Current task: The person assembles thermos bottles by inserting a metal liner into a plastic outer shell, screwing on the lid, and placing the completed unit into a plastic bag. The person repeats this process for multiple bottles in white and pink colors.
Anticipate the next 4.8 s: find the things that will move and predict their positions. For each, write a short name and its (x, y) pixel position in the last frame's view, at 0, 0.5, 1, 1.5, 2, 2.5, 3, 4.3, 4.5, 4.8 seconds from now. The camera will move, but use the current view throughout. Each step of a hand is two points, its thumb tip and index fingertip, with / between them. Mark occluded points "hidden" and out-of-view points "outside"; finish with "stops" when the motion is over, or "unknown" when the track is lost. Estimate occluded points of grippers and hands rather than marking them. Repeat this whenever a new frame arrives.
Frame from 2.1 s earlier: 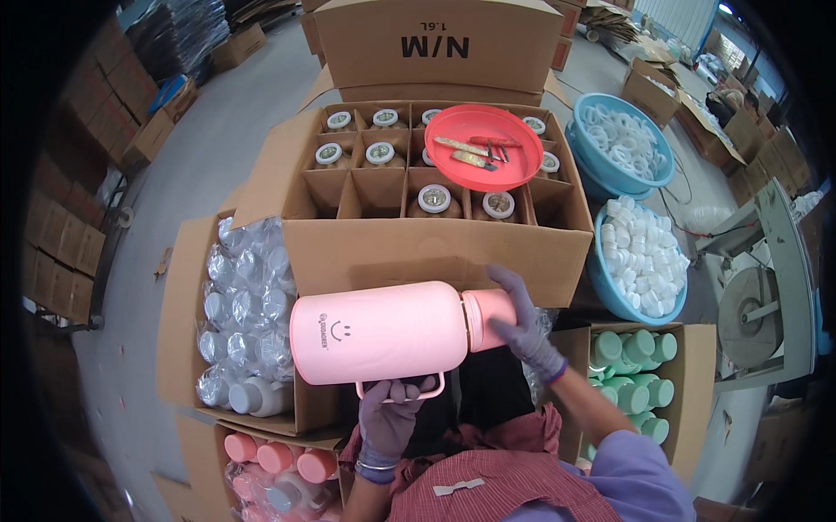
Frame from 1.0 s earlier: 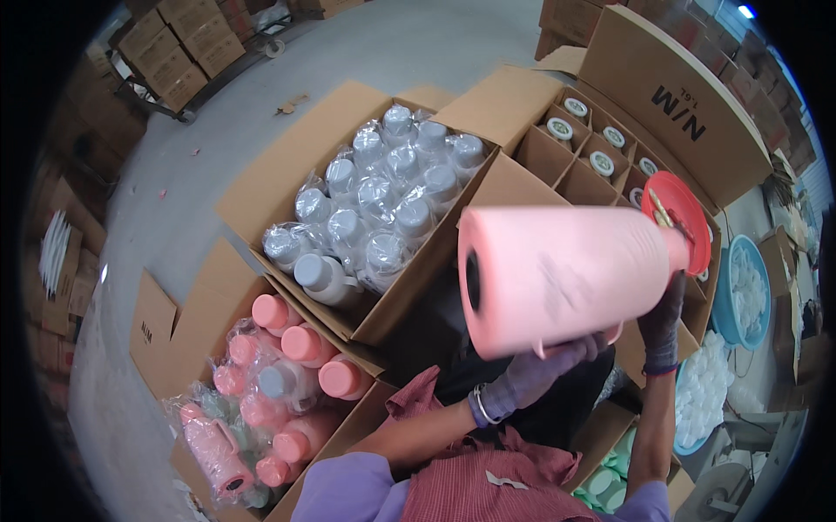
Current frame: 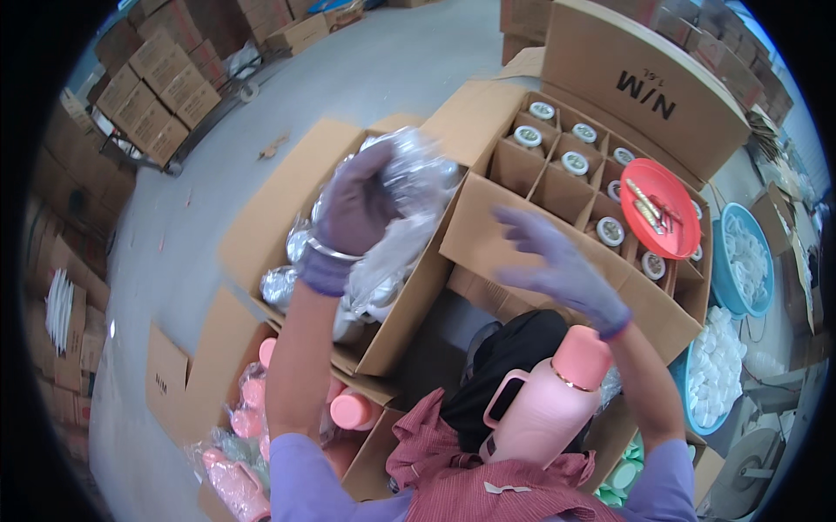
pink thermos: (546, 407) (546, 407) (546, 407) (526, 410) (346, 334) (349, 323) (349, 339) stops
clear plastic bag: (402, 215) (556, 200) (593, 279) (572, 387) (352, 354) (347, 322) (351, 329) stops
white thermos shell: (332, 325) (332, 325) (332, 325) (332, 325) (332, 320) (332, 317) (332, 313) (550, 397) (555, 401) (546, 408)
gray cup cap: (309, 315) (309, 315) (309, 315) (309, 315) (315, 312) (320, 310) (325, 308) (638, 196) (666, 221) (666, 221)
left hand: (369, 178)/(389, 154) (496, 271)/(480, 223) (499, 357)/(512, 325) (486, 402)/(496, 373) (320, 364)/(337, 355) (325, 333)/(323, 333) (326, 308)/(301, 299) (631, 182)/(610, 169) (606, 240)/(604, 236) (545, 346)/(556, 334)
right hand: (499, 260)/(495, 227) (617, 189)/(608, 157) (603, 378)/(614, 370) (529, 490)/(527, 481) (433, 362)/(413, 342) (477, 366)/(468, 349) (478, 363)/(476, 347) (610, 365)/(601, 361) (598, 392)/(604, 381) (599, 377)/(614, 360)

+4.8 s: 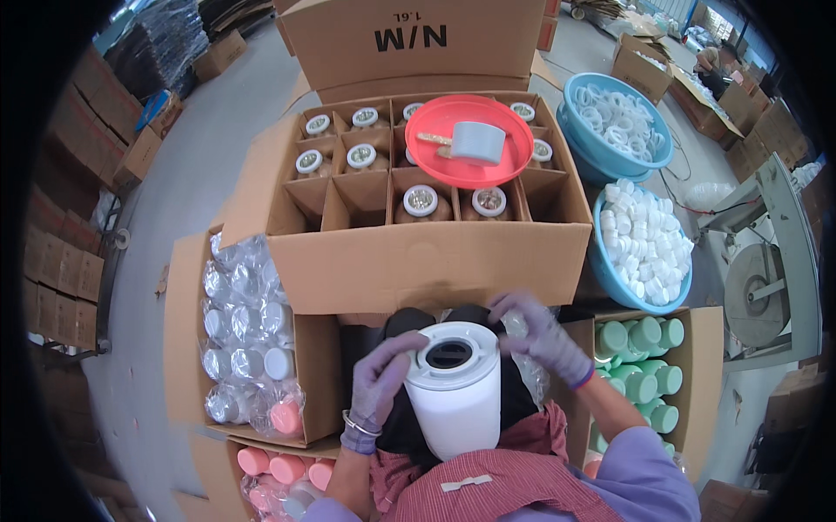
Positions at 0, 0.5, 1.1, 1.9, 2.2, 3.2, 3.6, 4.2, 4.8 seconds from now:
gray screw-on thermos base: (451, 354) (447, 356) (452, 353) (365, 271) (286, 271) (329, 291) (348, 328) (432, 291) (445, 363)
silver thermos liner: (362, 158) (362, 158) (362, 158) (362, 158) (351, 163) (404, 275) (435, 368) (447, 372) hidden
left hand: (405, 355)/(417, 333) (397, 343)/(419, 322) (373, 341)/(398, 313) (347, 275)/(353, 265) (279, 288)/(277, 273) (398, 299)/(373, 261) (353, 347)/(342, 318) (429, 345)/(419, 278) (444, 402)/(443, 355)
right hand: (490, 347)/(498, 321) (476, 385)/(457, 319) (491, 358)/(476, 304) (394, 267)/(389, 226) (346, 183)/(350, 165) (443, 296)/(441, 231) (443, 375)/(442, 354) (443, 288)/(426, 287) (440, 338)/(418, 331)

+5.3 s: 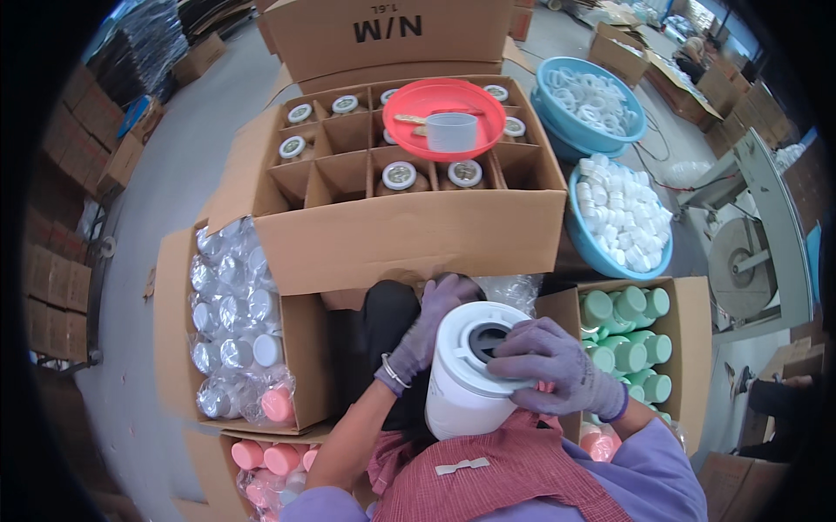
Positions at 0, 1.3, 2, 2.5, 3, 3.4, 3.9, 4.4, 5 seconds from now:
white thermos shell: (470, 391) (503, 339) (459, 418) (390, 361) (363, 311) (359, 293) (350, 266) (359, 293) (463, 375)
gray cup cap: (452, 132) (452, 132) (452, 132) (452, 132) (452, 132) (452, 132) (453, 128) (454, 240) (469, 306)
gray screw-on thermos base: (486, 345) (558, 309) (496, 385) (355, 296) hidden hidden hidden (273, 325) hidden
white stopper: hidden hidden hidden hidden (576, 213) (470, 260) (412, 208) hidden hidden
left hand: (460, 315)/(467, 303) (445, 338)/(454, 318) (421, 374)/(433, 331) (351, 378)/(365, 377) (349, 357)/(350, 362) (354, 343)/(359, 350) (335, 328)/(341, 330) (357, 333)/(371, 331) (305, 370)/(292, 353)
right hand: (513, 393)/(497, 352) (541, 279)/(521, 269) (501, 397)/(502, 375) (568, 213)/(569, 205) (572, 227)/(582, 213) (466, 260)/(469, 249) (450, 166)/(456, 106) (441, 201)/(424, 209) (466, 303)/(461, 277)

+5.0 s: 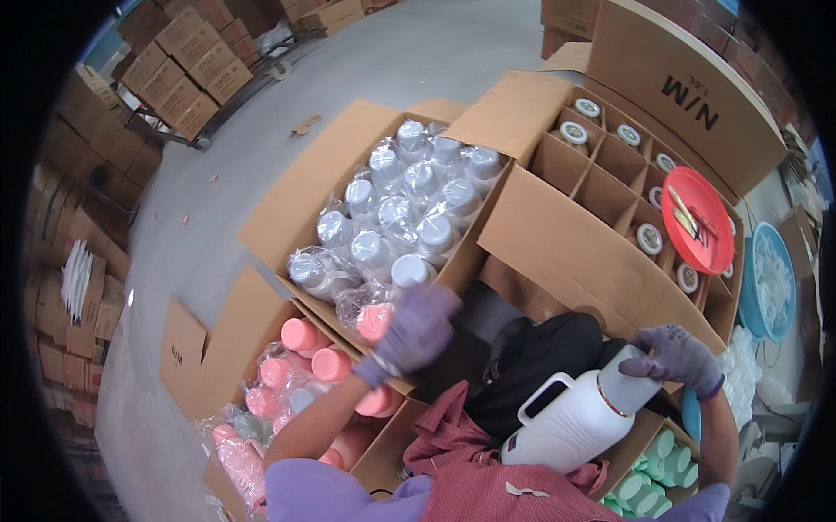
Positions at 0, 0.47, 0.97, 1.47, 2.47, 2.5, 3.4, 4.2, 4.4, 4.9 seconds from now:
white thermos shell: (572, 423) (562, 415) (562, 415) (562, 415) (561, 417) (562, 415) (347, 422) (351, 455) hidden hidden
gray cup cap: (631, 377) (612, 359) (612, 359) (612, 359) (601, 355) (599, 357) (321, 418) (336, 455) hidden hidden
clear plastic bag: (317, 273) (306, 286) (482, 198) (611, 181) (605, 390) (607, 385) (325, 415) hidden hidden hidden
pink thermos shell: (350, 444) (350, 444) (350, 444) (350, 444) (350, 444) (350, 444) (350, 444) (346, 411) (413, 373) (605, 377)
pink cup cap: (328, 461) hidden hidden hidden hidden hidden hidden (302, 416) (321, 447) (541, 286)
left hand: (438, 322)/(441, 299) (299, 282)/(290, 282) (384, 143)/(430, 124) (547, 241)/(537, 186) (523, 397)/(534, 373) (519, 397)/(529, 373) (331, 459)/(327, 454) (329, 432)/(295, 381) (346, 472)/(273, 403) (555, 268)/(552, 257)
right hand: (629, 373)/(631, 347) (645, 332)/(640, 319) (507, 221)/(498, 210) (696, 241)/(684, 219) (553, 485)/(553, 478) (554, 484)/(555, 477) (445, 417)/(436, 400) (442, 390)/(443, 358) (501, 322)/(483, 308) (665, 362)/(669, 350)

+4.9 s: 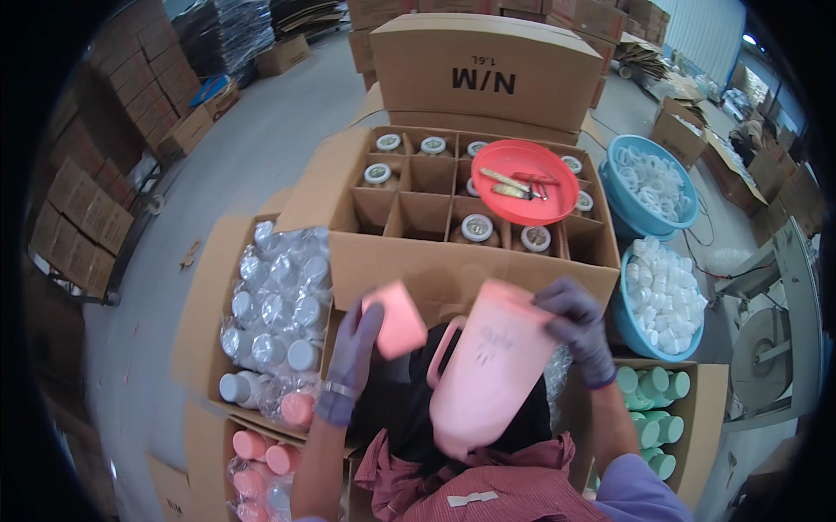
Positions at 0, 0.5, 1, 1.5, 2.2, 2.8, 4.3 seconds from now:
pink thermos shell: (487, 369) (482, 420) (468, 414) stops
pink cup cap: (395, 320) (530, 153) stops
pink screw-on thermos base: (519, 300) (509, 362) (472, 352) (468, 342) (407, 243) (345, 246) (415, 315)
silver thermos liner: (378, 175) (378, 175) (378, 175) (378, 175) (378, 175) (378, 176) (475, 374)
left hand: (381, 304)/(389, 292) (477, 325)/(493, 322) (423, 329)/(442, 325) (413, 355)/(419, 321) (396, 257)/(403, 257) (320, 264)/(330, 251) (400, 325)/(407, 317)
right hand: (536, 329)/(534, 317) (504, 396)/(516, 380) (513, 356)/(500, 342) (505, 353)/(492, 329) (418, 261)/(420, 204) (372, 189)/(370, 170) (481, 346)/(480, 342)

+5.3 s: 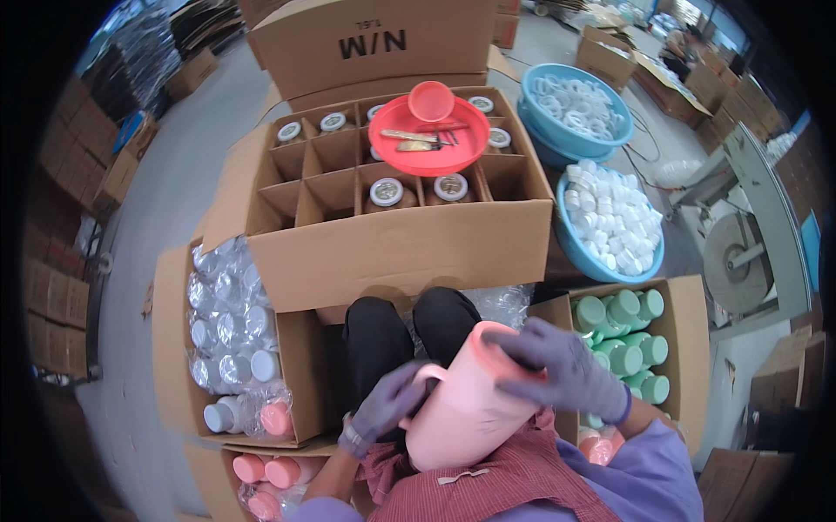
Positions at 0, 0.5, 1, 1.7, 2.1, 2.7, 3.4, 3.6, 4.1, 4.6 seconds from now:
pink thermos shell: (473, 402) (483, 363) (463, 368) (451, 402) (465, 403) (363, 343) (363, 329) (350, 326) (323, 275) (318, 267)
pink cup cap: (431, 102) (431, 102) (431, 102) (431, 102) (431, 102) (431, 102) (431, 102) (431, 102) (428, 100) (385, 170)
pink screw-on thermos base: (511, 352) (554, 346) (532, 329) (479, 347) (499, 358) hidden hidden hidden hidden hidden
white stopper: hidden hidden hidden hidden hidden hidden (458, 301) (445, 292) (392, 211) hidden
left hand: (431, 394)/(441, 378) (453, 388)/(466, 369) (422, 359)/(432, 344) (422, 391)/(424, 353) (434, 407)/(426, 371) (349, 385)/(349, 391) (361, 381)/(365, 367) (360, 378)/(355, 365) (333, 321)/(328, 313) (329, 304)/(329, 318)
right hand: (503, 385)/(491, 348) (536, 287)/(504, 306) (523, 301)/(499, 294) (487, 353)/(487, 346) (503, 344)/(508, 353) (628, 260)/(624, 247) (456, 320)/(455, 265) (418, 304)/(428, 250) (429, 108)/(450, 84) (403, 200)/(401, 142)

